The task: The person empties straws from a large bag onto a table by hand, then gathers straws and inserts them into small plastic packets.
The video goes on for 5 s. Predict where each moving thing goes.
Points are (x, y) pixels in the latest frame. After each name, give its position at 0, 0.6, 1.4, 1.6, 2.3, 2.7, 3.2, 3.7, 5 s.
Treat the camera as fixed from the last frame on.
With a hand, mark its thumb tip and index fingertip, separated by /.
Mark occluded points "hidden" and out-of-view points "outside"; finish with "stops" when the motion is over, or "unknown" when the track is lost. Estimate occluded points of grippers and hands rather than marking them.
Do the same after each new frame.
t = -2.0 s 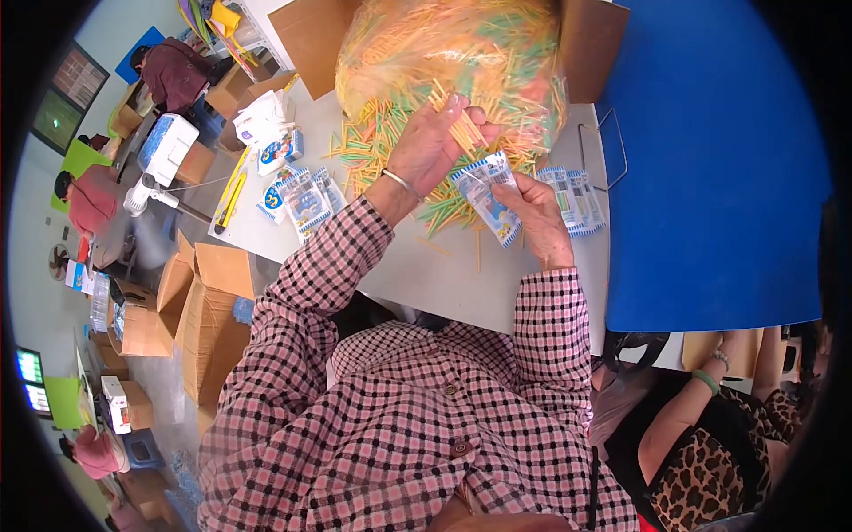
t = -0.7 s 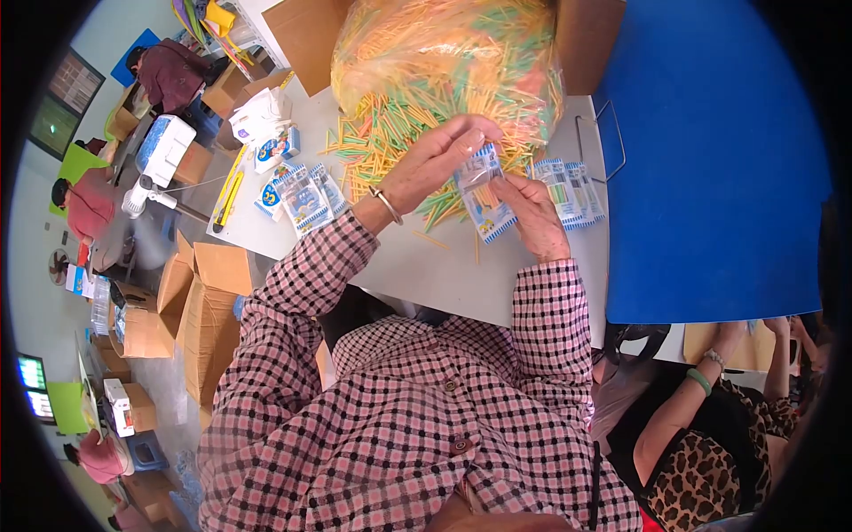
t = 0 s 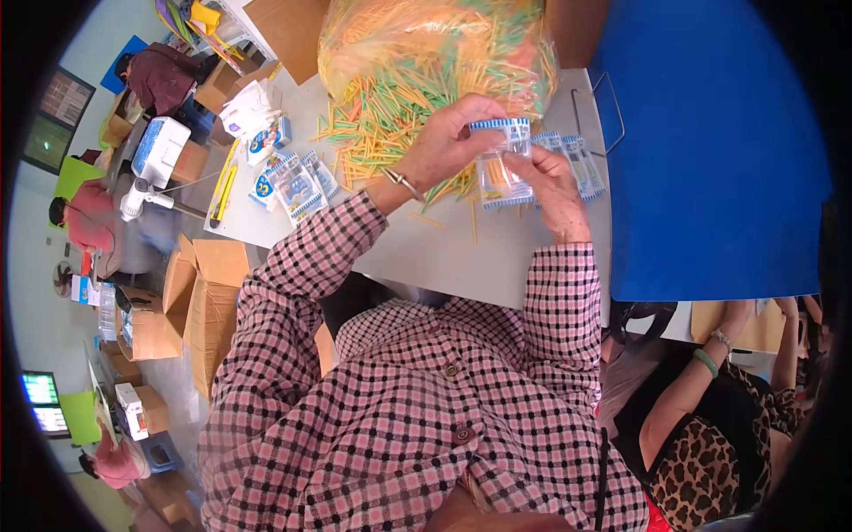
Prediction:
blue-edged clear plastic packet: (502, 162) (539, 168) (546, 171) stops
bunch of orange and yellow straws: (498, 172) (536, 174) (546, 179) stops
blue-edged clear plastic packet: (294, 185) (294, 185) (320, 156) (367, 176) (390, 178) (417, 185) (426, 182) (451, 160) (443, 158)
left hand: (496, 137)/(501, 116) (424, 166)/(420, 130) (301, 146)/(300, 142) (352, 156)/(356, 147) (356, 159)/(345, 130) (407, 163)/(403, 153) (414, 158)/(413, 148) (372, 114)/(384, 93) (379, 109)/(371, 111)
right hand: (512, 159)/(500, 151) (543, 170)/(543, 166) (417, 168)/(427, 146) (386, 172)/(394, 165) (408, 175)/(407, 173) (428, 176)/(431, 178) (436, 178)/(435, 180) (460, 163)/(454, 160) (457, 157)/(450, 154)

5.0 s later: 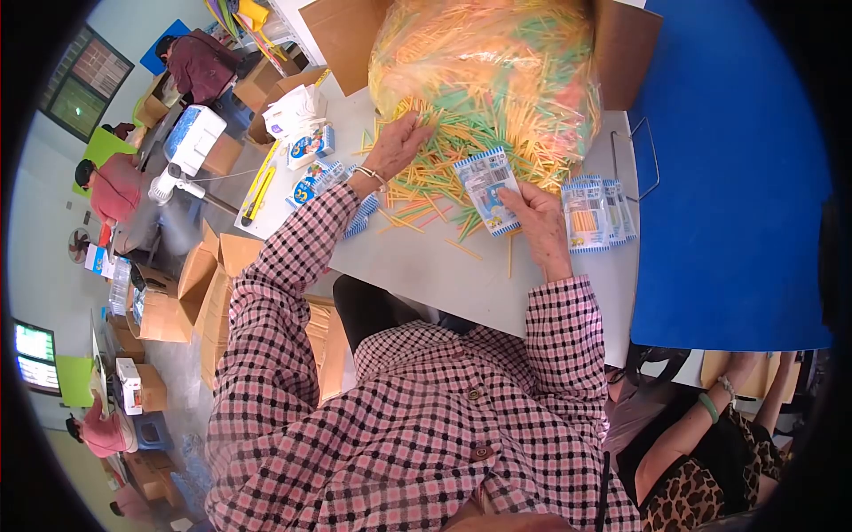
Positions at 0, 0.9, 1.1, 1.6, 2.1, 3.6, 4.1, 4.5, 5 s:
blue-edged clear plastic packet: (490, 192) (488, 194) (488, 197) (488, 200) (485, 207) (478, 211) (478, 209) (471, 218) (473, 199)
bunch of green, yellow and orange straws: (411, 118) (454, 128) (459, 132) (460, 145) (464, 152) (451, 163) (453, 162) (449, 167) (473, 206)
left hand: (429, 133)/(420, 134) (459, 114)/(475, 123) (468, 127)/(485, 141) (467, 138)/(489, 153) (471, 145)/(488, 153) (459, 155)/(480, 162) (462, 153)/(484, 160) (457, 162)/(478, 165) (449, 139)/(470, 140)
right hand: (503, 193)/(495, 188) (501, 198)/(493, 202) (499, 201)/(489, 202) (498, 205)/(488, 206) (492, 208)/(484, 209) (490, 206)/(479, 212) (488, 207)/(479, 214) (481, 212)/(473, 219) (487, 200)/(478, 204)

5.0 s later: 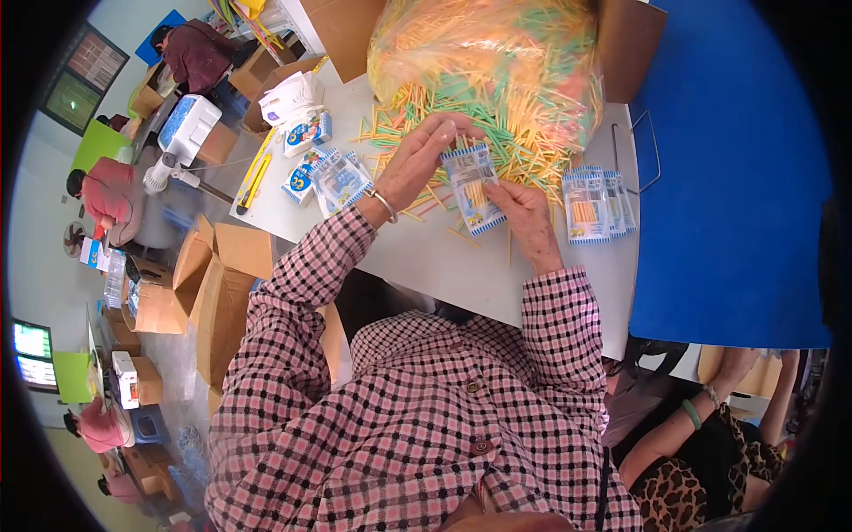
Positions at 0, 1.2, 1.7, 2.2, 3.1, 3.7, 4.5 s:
blue-edged clear plastic packet: (474, 188) (488, 172) (490, 179) (479, 194) (473, 204) (475, 200) (470, 197)
bunch of green, yellow and orange straws: (474, 194) (491, 182) (490, 188) (479, 200) (470, 213) (474, 207) (473, 205)
left hand: (451, 126)/(472, 128) (485, 179)/(490, 148) (478, 158)/(481, 132) (466, 157)/(471, 159) (458, 184)/(456, 174) (465, 170)/(466, 168) (457, 202)/(455, 194)
right hand: (488, 188)/(478, 192) (490, 191)/(481, 182) (493, 196)/(483, 191) (486, 201)/(473, 201) (487, 206)/(480, 202) (487, 203)/(480, 196) (483, 195)/(477, 189)

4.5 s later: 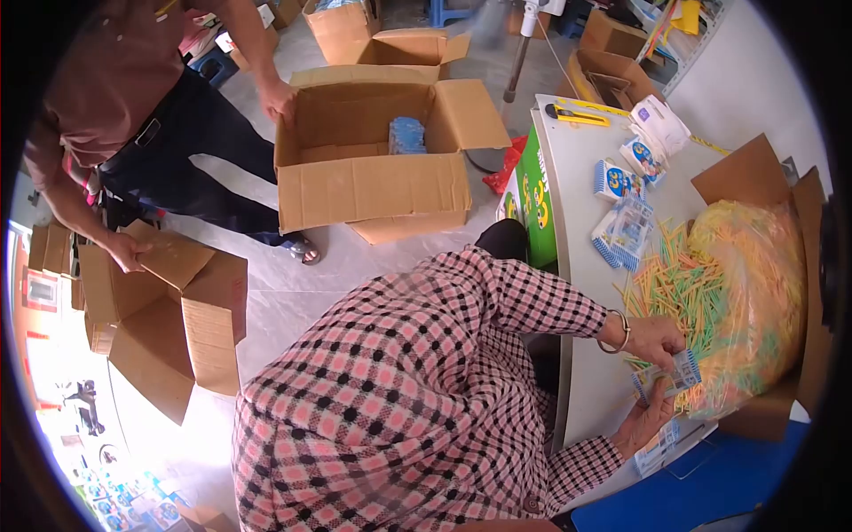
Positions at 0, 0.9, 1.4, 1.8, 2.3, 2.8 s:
blue-edged clear plastic packet: (667, 375) (664, 297) (679, 394) (657, 435) (650, 439) (656, 447)
bunch of green, yellow and orange straws: (662, 379) (660, 305) (672, 399) (654, 436) (651, 435) (654, 449)
left hand: (669, 375)/(668, 363) (669, 291)/(662, 289) (680, 386)/(686, 380) (668, 356)/(672, 350) (642, 431)/(651, 421) (649, 442)/(673, 420)
right hand: (669, 383)/(668, 372) (663, 362)/(661, 350) (665, 404)/(665, 394) (661, 438)/(675, 453) (663, 439)/(663, 438) (664, 457)/(672, 457)

